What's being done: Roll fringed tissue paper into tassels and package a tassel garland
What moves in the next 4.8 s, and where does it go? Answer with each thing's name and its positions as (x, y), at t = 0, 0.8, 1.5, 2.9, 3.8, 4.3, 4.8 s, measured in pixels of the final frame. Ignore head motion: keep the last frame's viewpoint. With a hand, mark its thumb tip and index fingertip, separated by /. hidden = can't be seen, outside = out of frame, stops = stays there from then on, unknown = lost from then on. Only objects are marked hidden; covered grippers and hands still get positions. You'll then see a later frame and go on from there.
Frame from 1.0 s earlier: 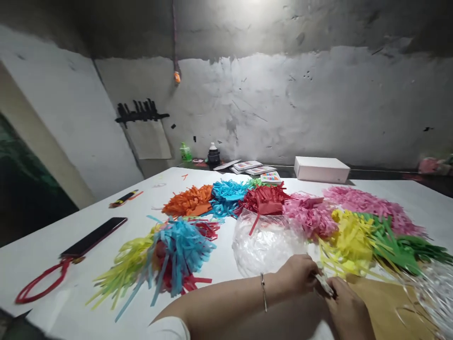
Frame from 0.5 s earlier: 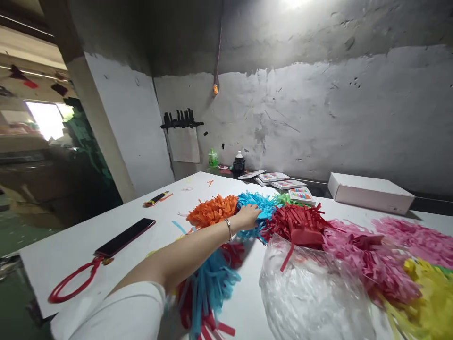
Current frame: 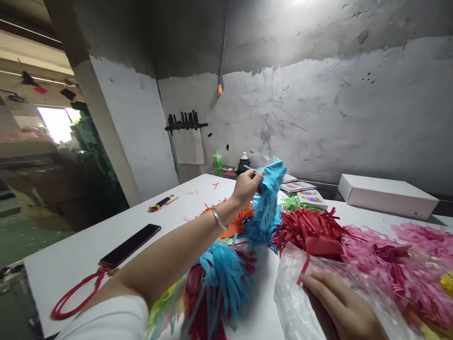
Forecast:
blue fringed tissue paper bundle: (266, 200) outside outside outside stops
left hand: (264, 173)/(265, 179) outside outside/(296, 331) outside/(296, 334) outside/(297, 337) stops

